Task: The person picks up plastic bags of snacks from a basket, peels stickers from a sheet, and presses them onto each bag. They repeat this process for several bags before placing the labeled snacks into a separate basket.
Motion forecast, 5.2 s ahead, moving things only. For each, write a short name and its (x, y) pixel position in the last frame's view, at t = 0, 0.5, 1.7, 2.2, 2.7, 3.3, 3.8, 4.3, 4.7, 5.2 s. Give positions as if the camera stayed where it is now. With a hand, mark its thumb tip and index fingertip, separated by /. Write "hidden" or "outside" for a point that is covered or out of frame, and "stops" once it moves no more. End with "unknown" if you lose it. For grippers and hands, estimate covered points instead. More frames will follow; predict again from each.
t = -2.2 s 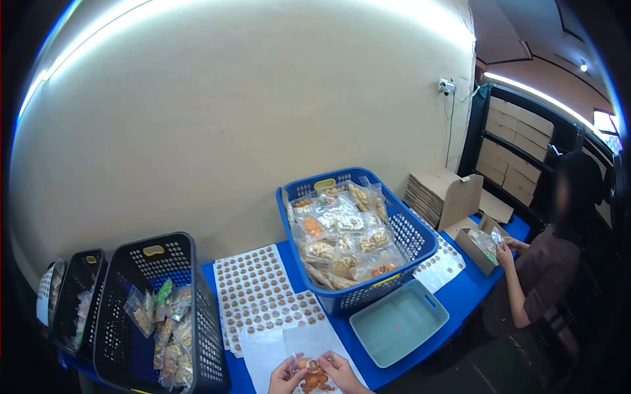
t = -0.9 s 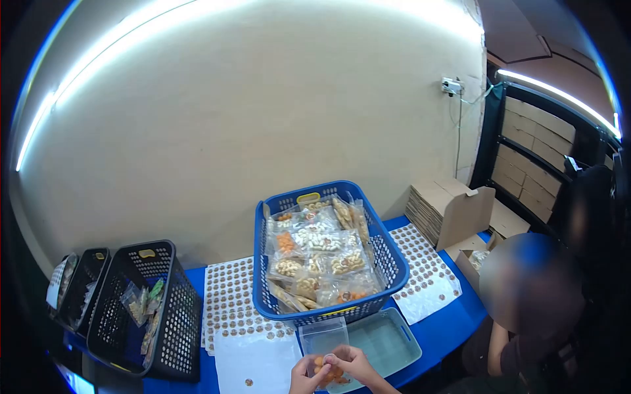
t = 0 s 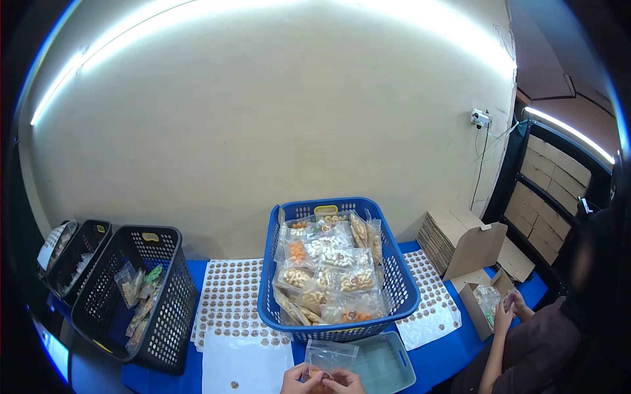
clear bag of orange snacks: (328, 369) (347, 373) (340, 373) (351, 372) (332, 370) (295, 369) (234, 370) (217, 381) (204, 377) (193, 358)
left hand: (321, 373)/(321, 373) (341, 379)/(337, 378) (338, 385)/(333, 376) (345, 385)/(343, 376) (330, 378)/(329, 372) (288, 374)/(292, 370) (214, 353)/(220, 356) (215, 374)/(213, 372) (198, 363)/(195, 365) (182, 339)/(184, 343)
right hand: (325, 381)/(325, 375) (348, 373)/(346, 374) (345, 376)/(341, 373) (352, 374)/(350, 370) (341, 378)/(338, 372) (297, 383)/(297, 376) (238, 381)/(239, 375) (219, 378)/(226, 376) (210, 385)/(218, 389) (225, 393)/outside

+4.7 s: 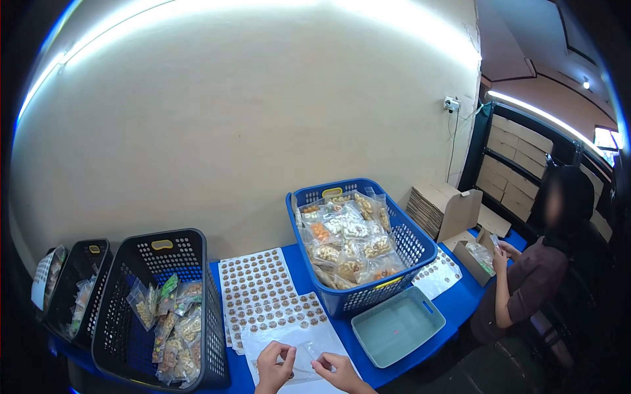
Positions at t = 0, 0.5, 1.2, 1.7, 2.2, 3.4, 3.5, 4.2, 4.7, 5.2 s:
clear bag of orange snacks: (304, 361) (277, 351) (327, 362) (339, 359) (291, 342) (395, 308) (396, 305) (383, 313) (370, 323) (332, 313)
left hand: (293, 349)/(290, 352) (259, 334)/(260, 338) (323, 352)/(325, 347) (344, 345)/(343, 344) (284, 321)/(291, 328) (430, 323)/(405, 296) (419, 328)/(405, 296) (399, 321)/(395, 326) (380, 321)/(378, 323) (350, 309)/(345, 306)
right hand: (315, 364)/(321, 366) (322, 371)/(323, 372) (347, 352)/(349, 349) (351, 348)/(354, 348) (357, 351)/(358, 348) (418, 306)/(412, 302) (418, 304)/(411, 301) (409, 306)/(403, 305) (419, 302)/(413, 303) (414, 312)/(407, 311)

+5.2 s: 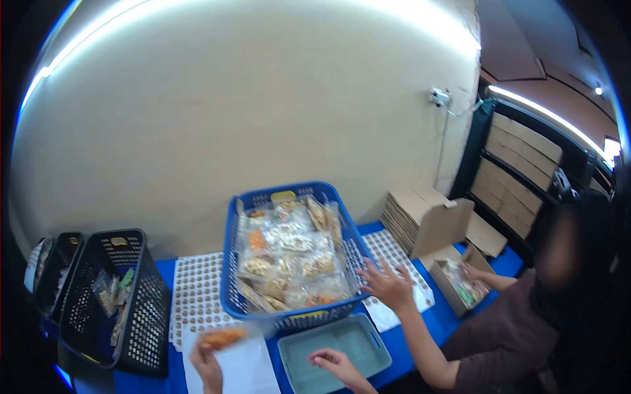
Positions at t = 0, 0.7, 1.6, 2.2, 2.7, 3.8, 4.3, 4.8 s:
clear bag of orange snacks: (233, 335) (256, 280) stops
clear bag of brown square snacks: hidden hidden hidden hidden hidden hidden (145, 346) (103, 274)
left hand: (205, 343)/(212, 337) (233, 344)/(228, 329) (66, 337)/(55, 326) (84, 271)/(80, 257) (156, 353)/(151, 338) (151, 348)/(145, 339) (149, 346)/(147, 344) (101, 287)/(106, 275)
right hand: (317, 360)/(312, 356) (309, 367)/(307, 364) outside/(231, 363) outside/(248, 391) outside/(233, 383) outside/(240, 386) outside/(244, 390) outside/(244, 388)

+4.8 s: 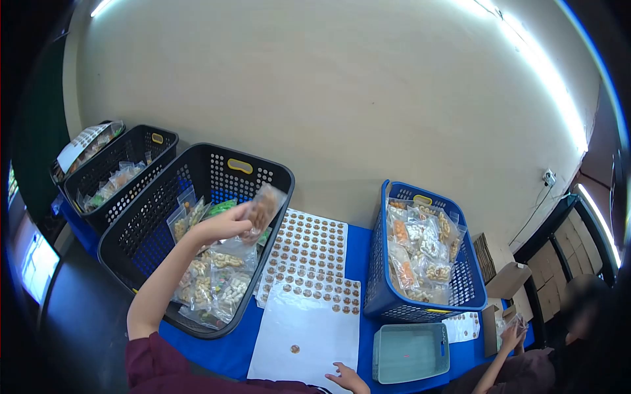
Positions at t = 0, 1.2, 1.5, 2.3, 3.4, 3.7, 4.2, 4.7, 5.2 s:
clear bag of brown square snacks: (261, 212) (315, 324) (332, 320) (213, 269) (217, 278) (220, 277) (222, 271) (231, 269) (257, 288)
round brown sticker: hidden hidden hidden hidden (344, 307) (345, 307) (339, 320) (331, 336) (389, 354)
left hand: (250, 228)/(262, 213) (309, 330)/(313, 323) (322, 341)/(324, 327) (219, 288)/(204, 270) (227, 300)/(201, 277) (230, 299)/(203, 274) (235, 300)/(212, 275) (242, 291)/(219, 270) (268, 303)/(262, 293)
right hand: (325, 375)/(335, 364) (316, 361)/(312, 353) (333, 349)/(326, 346) (349, 333)/(348, 338) (329, 315)/(339, 307) (330, 314)/(340, 304) (328, 319)/(329, 314) (326, 332)/(328, 327) (395, 355)/(396, 352)

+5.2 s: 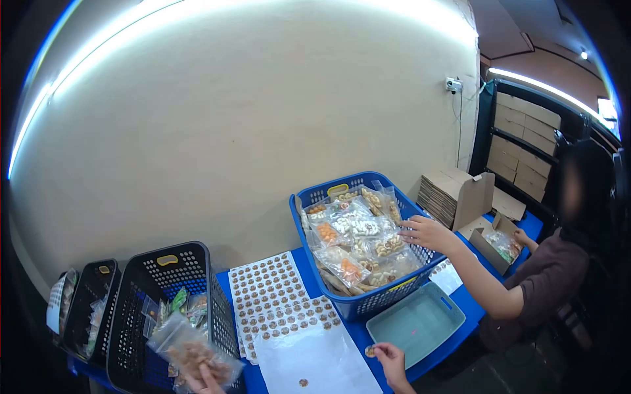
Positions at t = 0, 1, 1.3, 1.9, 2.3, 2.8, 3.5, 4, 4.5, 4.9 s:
clear bag of brown square snacks: (194, 357) (399, 311) (412, 316) (410, 326) (404, 332) (358, 352) (327, 371) (333, 381) (326, 367) (337, 359)
round brown sticker: (371, 352) (406, 320) (415, 321) (415, 331) (409, 339) (365, 358) (330, 376) (334, 384) (327, 371) (339, 362)
left hand: (207, 364)/(202, 358) (396, 324)/(397, 319) (408, 327)/(409, 322) (413, 338)/(410, 333) (409, 343)/(403, 335) (363, 354)/(361, 351) (334, 381)/(332, 371) (335, 390)/(334, 379) (327, 374)/(329, 366) (338, 369)/(336, 361)
right hand: (376, 351)/(374, 348) (419, 316)/(418, 313) (429, 317)/(428, 313) (426, 326)/(429, 319) (427, 328)/(427, 314) (374, 366)/(372, 350) (338, 380)/(333, 369) (336, 378)/(332, 376) (328, 365)/(325, 358) (345, 353)/(340, 350)

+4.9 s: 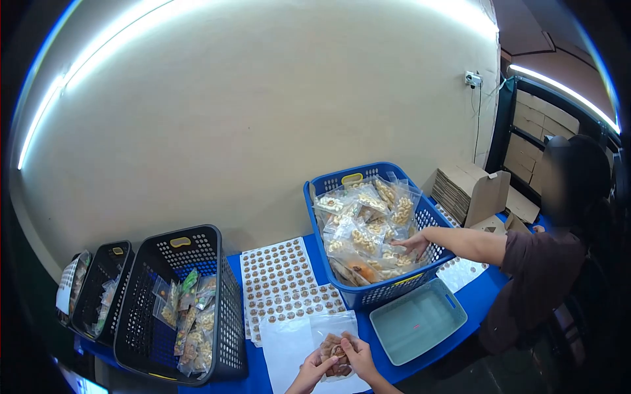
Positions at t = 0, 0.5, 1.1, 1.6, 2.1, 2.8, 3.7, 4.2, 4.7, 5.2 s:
clear bag of brown square snacks: (335, 348) (335, 352) (315, 334) (307, 334) (305, 328) (313, 323) (325, 325) (324, 331) (330, 335) (320, 337)
round brown sticker: (337, 351) (334, 352) (317, 337) (308, 338) (306, 332) (313, 327) (325, 329) (324, 335) (327, 340) (321, 341)
left hand: (335, 358)/(334, 349) (330, 355)/(333, 348) (317, 344)/(319, 336) (304, 335)/(304, 332) (298, 327)/(301, 323) (306, 328)/(303, 324) (318, 333)/(321, 329) (319, 335)/(317, 330) (322, 347)/(323, 343) (317, 347)/(319, 345)
right hand: (342, 343)/(339, 339) (337, 345)/(331, 347) (322, 331)/(317, 328) (308, 337)/(310, 327) (311, 336)/(311, 333) (318, 331)/(316, 325) (326, 326)/(325, 323) (326, 330)/(322, 328) (329, 337)/(325, 330) (324, 341)/(320, 335)

